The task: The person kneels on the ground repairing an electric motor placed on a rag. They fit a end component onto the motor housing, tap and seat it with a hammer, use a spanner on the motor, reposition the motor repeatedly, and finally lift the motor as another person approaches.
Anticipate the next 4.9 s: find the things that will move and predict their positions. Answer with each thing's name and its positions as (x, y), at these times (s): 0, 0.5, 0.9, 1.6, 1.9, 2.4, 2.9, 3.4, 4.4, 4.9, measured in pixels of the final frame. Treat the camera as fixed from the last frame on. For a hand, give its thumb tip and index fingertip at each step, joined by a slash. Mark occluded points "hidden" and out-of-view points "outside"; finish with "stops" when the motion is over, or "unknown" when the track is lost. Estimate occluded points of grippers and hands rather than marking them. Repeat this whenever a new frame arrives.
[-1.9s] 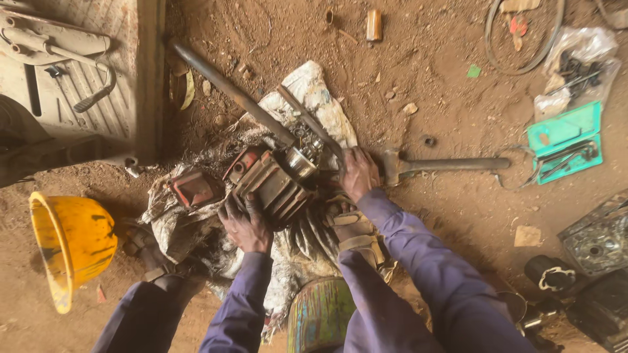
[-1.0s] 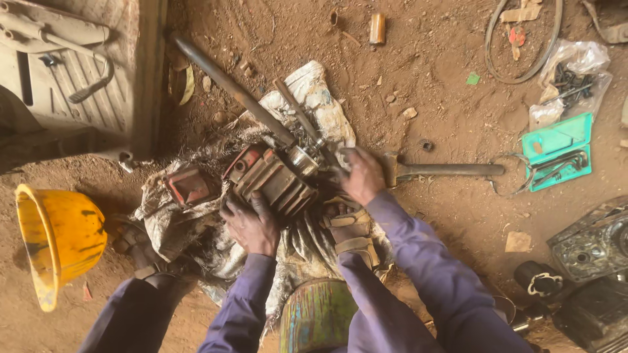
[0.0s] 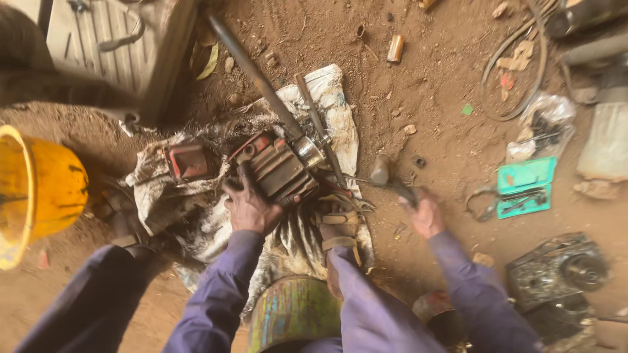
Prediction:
finned electric motor housing: (277, 170) (282, 163) (279, 166) (280, 164) (280, 166) (274, 165) (275, 168) (277, 166) (270, 174) (255, 183)
metal-handled hammer: (399, 187) (345, 157) (343, 155) (356, 146) outside (458, 79) (366, 148) outside (382, 172) (382, 172)
left hand: (279, 209)/(241, 159) (297, 200)/(245, 155) (312, 208)/(283, 148) (304, 197)/(276, 145) (303, 198)/(276, 146) (308, 195)/(272, 142) (308, 197)/(280, 146) (299, 194)/(278, 143) (249, 180)/(218, 176) (235, 180)/(211, 163)
right hand: (396, 196)/(401, 186) (342, 158)/(345, 157) (338, 158)/(345, 154) (358, 147)/(356, 159) outside (470, 118)/(450, 129) (353, 148)/(355, 159) (604, 188)/(563, 177) (288, 203)/(306, 168) (282, 198)/(290, 185)

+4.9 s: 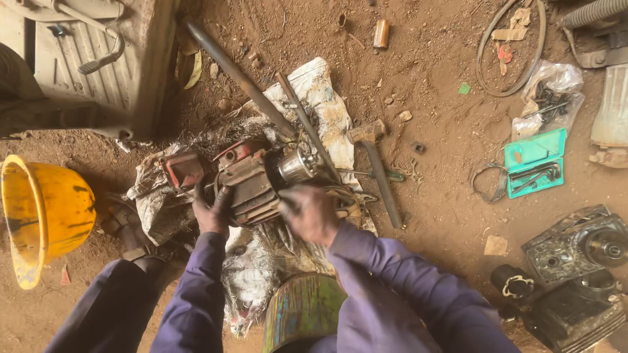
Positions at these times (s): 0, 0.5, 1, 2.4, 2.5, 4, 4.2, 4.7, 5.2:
finned electric motor housing: (251, 186) (260, 180) (264, 178) (279, 166) (280, 164) (255, 172) (251, 173) stops
metal-handled hammer: (376, 164) (376, 164) (376, 164) (564, 220) (584, 226) (405, 163) stops
left hand: (231, 185)/(209, 170) (243, 181)/(207, 169) (246, 176)/(207, 169) (269, 166)/(223, 171) (269, 166)/(223, 172) (253, 208)/(233, 169) (241, 209)/(215, 176) (235, 220)/(218, 179) (236, 220)/(222, 173)
right hand: (277, 199)/(285, 186) (303, 155)/(302, 153) (300, 152)/(307, 160) (523, 190)/(507, 180) (402, 168)/(402, 170) (254, 230)/(229, 192) (241, 233)/(232, 188) (250, 236)/(229, 187) (256, 216)/(231, 186)

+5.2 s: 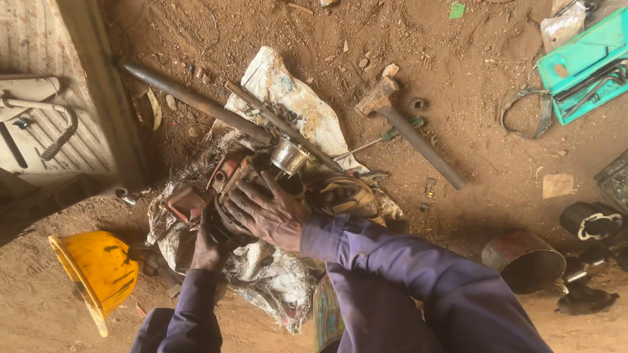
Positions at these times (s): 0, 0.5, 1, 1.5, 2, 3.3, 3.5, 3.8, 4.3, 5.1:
finned electric motor housing: (245, 188) (243, 189) (244, 190) (254, 196) stops
dark round motor end cover: (225, 222) (222, 220) (222, 221) (228, 222) (228, 222) (229, 223) (230, 221) (229, 224) (231, 226) (241, 236)
left hand: (248, 237)/(223, 194) (242, 233)/(229, 198) (241, 234)/(222, 190) (239, 232)/(228, 188) (240, 236)/(232, 188) (237, 228)/(222, 190) (236, 231)/(225, 189) (231, 235)/(221, 199) (221, 241)/(220, 205) (226, 253)/(224, 221)
right hand: (264, 228)/(231, 207) (250, 226)/(227, 204) (244, 245)/(229, 212) (302, 147)/(302, 145) (302, 148)/(300, 146) (314, 178)/(286, 150) (305, 162)/(264, 151) (303, 161)/(282, 147) (294, 192)/(280, 151) (283, 171)/(275, 158)

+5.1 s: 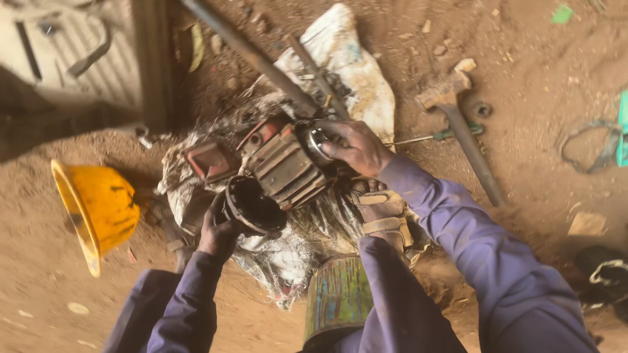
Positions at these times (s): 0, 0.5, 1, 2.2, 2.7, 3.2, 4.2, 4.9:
finned electric motor housing: (285, 165) (289, 162) (287, 164) (294, 139) (279, 165) (284, 168) (295, 148) (297, 147)
shiny cylindrical motor rotor: (320, 142) (320, 141) (337, 139) hidden hidden hidden (308, 141) (308, 141)
dark round motor end cover: (255, 205) (263, 205) (261, 193) (276, 173) (279, 193) (276, 188) (277, 173) (279, 171)
left hand: (238, 220)/(239, 186) (247, 223)/(244, 186) (255, 197)/(253, 161) (280, 176)/(241, 151) (294, 202)/(243, 169) (301, 192)/(246, 161) (313, 186)/(249, 144) (314, 185)/(254, 145)
right hand: (322, 149)/(311, 132) (313, 145)/(313, 129) (346, 138)/(346, 112) outside unknown

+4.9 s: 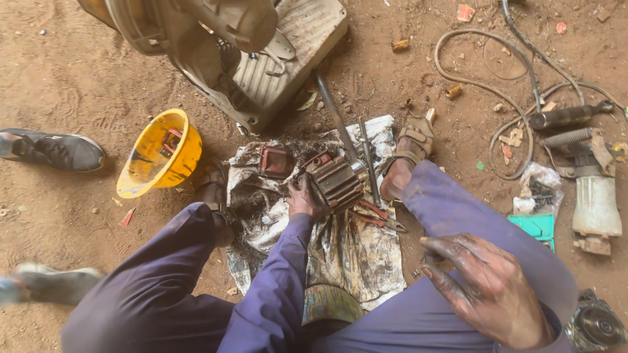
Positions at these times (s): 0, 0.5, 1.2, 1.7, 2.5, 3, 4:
finned electric motor housing: (333, 182) (335, 182) (333, 181) (333, 183) (324, 222) (329, 185) (336, 192)
shiny cylindrical motor rotor: (357, 168) (357, 168) (357, 168) (357, 168) (358, 174) (358, 177) (373, 191)
green paint-streaked tin can: (331, 303) (331, 303) (331, 303) (331, 303) (331, 303) (329, 303) (329, 337)
left hand: (334, 211)/(305, 170) (336, 211)/(305, 172) (336, 210)/(303, 172) (319, 213)/(308, 183) (306, 219)/(314, 150) (324, 290)/(338, 266) (298, 288)/(300, 248)
right hand: (429, 272)/(427, 240) (431, 275)/(430, 241) (432, 267)/(430, 237) (407, 235)/(407, 212) (365, 160)/(374, 152) (332, 189)/(352, 185) (332, 202)/(347, 198)

